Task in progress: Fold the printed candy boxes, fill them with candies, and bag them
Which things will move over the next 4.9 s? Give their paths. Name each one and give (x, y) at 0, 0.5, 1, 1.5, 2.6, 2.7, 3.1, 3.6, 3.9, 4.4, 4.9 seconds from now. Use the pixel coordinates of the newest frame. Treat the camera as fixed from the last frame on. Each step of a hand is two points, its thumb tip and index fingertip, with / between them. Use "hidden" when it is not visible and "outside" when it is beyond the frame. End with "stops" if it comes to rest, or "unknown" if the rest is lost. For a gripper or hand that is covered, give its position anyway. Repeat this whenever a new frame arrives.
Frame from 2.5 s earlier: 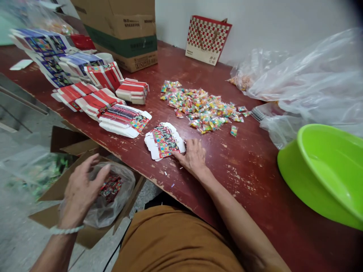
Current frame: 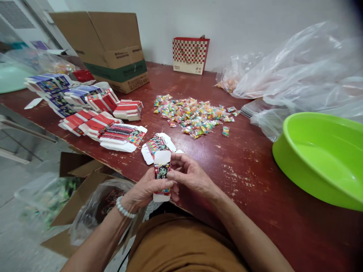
colorful printed candy box: (162, 175) (173, 169) (178, 187) (174, 195) (172, 188) (172, 190) (172, 189) (174, 189) (174, 191) (176, 189) (174, 186)
left hand: (175, 183)/(176, 181) (176, 171)/(167, 157) (177, 179)/(177, 173) (171, 173)/(185, 171) (174, 168)/(185, 167) (174, 168)/(186, 168) (172, 166)/(185, 169) (173, 168)/(183, 178) (173, 170)/(185, 173) (176, 172)/(183, 163) (172, 169)/(179, 163)

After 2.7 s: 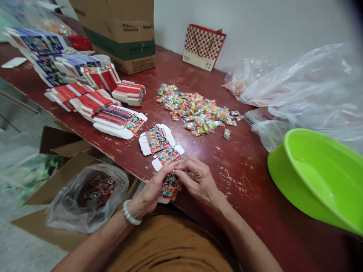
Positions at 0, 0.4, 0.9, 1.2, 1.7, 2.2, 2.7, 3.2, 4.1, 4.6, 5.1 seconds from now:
colorful printed candy box: (170, 186) (170, 184) (173, 185) (172, 187) (174, 185) (173, 181) (170, 186) (172, 185) (174, 184) (174, 186) (163, 205)
left hand: (174, 163)/(185, 164) (172, 161)/(184, 165) (174, 164)/(181, 174) (173, 165)/(184, 169) (176, 167)/(183, 160) (173, 164)/(179, 158) (173, 160)/(182, 167) (175, 160)/(185, 169) (171, 163)/(183, 163) (178, 168)/(182, 162) (162, 207)/(165, 196)
right hand: (176, 171)/(175, 176) (176, 168)/(173, 167) (180, 163)/(181, 172) (180, 164)/(178, 169) (178, 167)/(182, 172) (175, 168)/(176, 172) (179, 168)/(172, 169) (179, 170)/(176, 173) (181, 169)/(181, 171) (184, 174)/(182, 165) (226, 137)/(225, 135)

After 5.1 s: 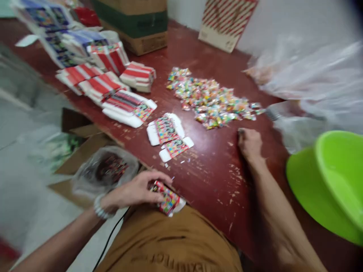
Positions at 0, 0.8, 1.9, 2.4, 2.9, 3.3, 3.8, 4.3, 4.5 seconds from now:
colorful printed candy box: (167, 199) (170, 186) (167, 188) (162, 188) hidden hidden hidden hidden hidden
colorful printed candy box: (176, 148) (176, 148) (176, 148) (176, 148) (174, 149) (175, 154) (178, 160) (177, 182) (173, 176)
small clear candy packet: (240, 134) (179, 175) hidden hidden hidden hidden hidden hidden hidden
left hand: (166, 201)/(170, 190) (179, 195)/(180, 181) (168, 160)/(185, 162) (170, 164)/(181, 162) unknown
right hand: (239, 133)/(238, 131) (182, 172)/(179, 167) (175, 176)/(175, 178) (169, 182)/(167, 179) (184, 147)/(190, 138) (181, 151)/(188, 144) (188, 153)/(190, 149) (187, 169)/(181, 156) (184, 177)/(180, 157)

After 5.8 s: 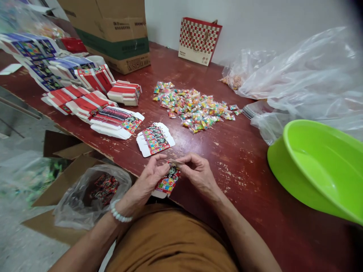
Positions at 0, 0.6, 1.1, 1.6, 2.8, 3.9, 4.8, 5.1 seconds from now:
colorful printed candy box: (168, 180) (168, 180) (171, 187) (141, 215) (167, 182) (137, 180) hidden hidden
colorful printed candy box: hidden hidden hidden hidden (157, 144) (157, 144) (159, 147) (154, 177)
left hand: (172, 165)/(170, 161) (166, 157)/(178, 178) (173, 170)/(177, 167) (143, 220)/(149, 206) (173, 164)/(178, 166) (137, 163)/(145, 158) (148, 153)/(145, 150) (163, 178)/(174, 176)
right hand: (177, 165)/(175, 165) (171, 162)/(171, 164) (182, 152)/(180, 153) (212, 130)/(207, 129) (170, 169)/(171, 165) (165, 164)/(165, 157) (172, 141)/(173, 144) (163, 152)/(164, 154)

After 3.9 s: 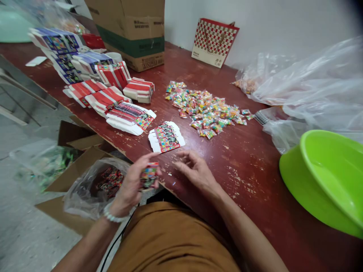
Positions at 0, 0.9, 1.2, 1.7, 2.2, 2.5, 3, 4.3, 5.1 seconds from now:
colorful printed candy box: (168, 141) (172, 145) (169, 173) (169, 172) (177, 163) (183, 165) (183, 177) (174, 182) (160, 175)
left hand: (150, 159)/(157, 154) (161, 150)/(157, 147) (179, 176)/(187, 175) (181, 173)/(182, 171) (190, 169)/(186, 161) (184, 167)/(172, 147) (185, 164)/(182, 162) (176, 159)/(182, 156) (169, 178)/(171, 174)
right hand: (177, 162)/(177, 155) (185, 140)/(185, 143) (179, 150)/(178, 152) (185, 160)/(180, 149) (186, 152)/(184, 159) (189, 154)/(193, 145) (187, 160)/(190, 153) (179, 167)/(173, 165) (202, 143)/(200, 144)

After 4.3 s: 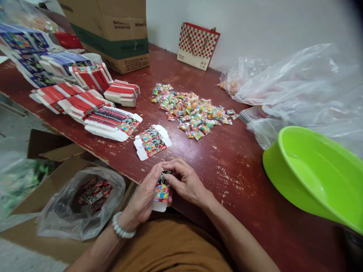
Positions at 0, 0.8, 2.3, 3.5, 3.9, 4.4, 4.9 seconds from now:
colorful printed candy box: (162, 190) (147, 184) (157, 186) (68, 199) hidden hidden hidden
colorful printed candy box: hidden hidden (153, 147) (150, 149) (156, 155) (142, 192) (159, 181)
left hand: (163, 165)/(170, 161) (157, 186)/(159, 181) (156, 157)/(174, 160) (61, 179)/(82, 176) (51, 179)/(55, 175) (151, 187)/(166, 186) (170, 194)/(170, 189)
right hand: (166, 174)/(161, 172) (188, 146)/(187, 148) (162, 171)/(164, 175) (164, 146)/(171, 147) (172, 150)/(179, 147) (163, 163)/(162, 159) (167, 181)/(168, 179)

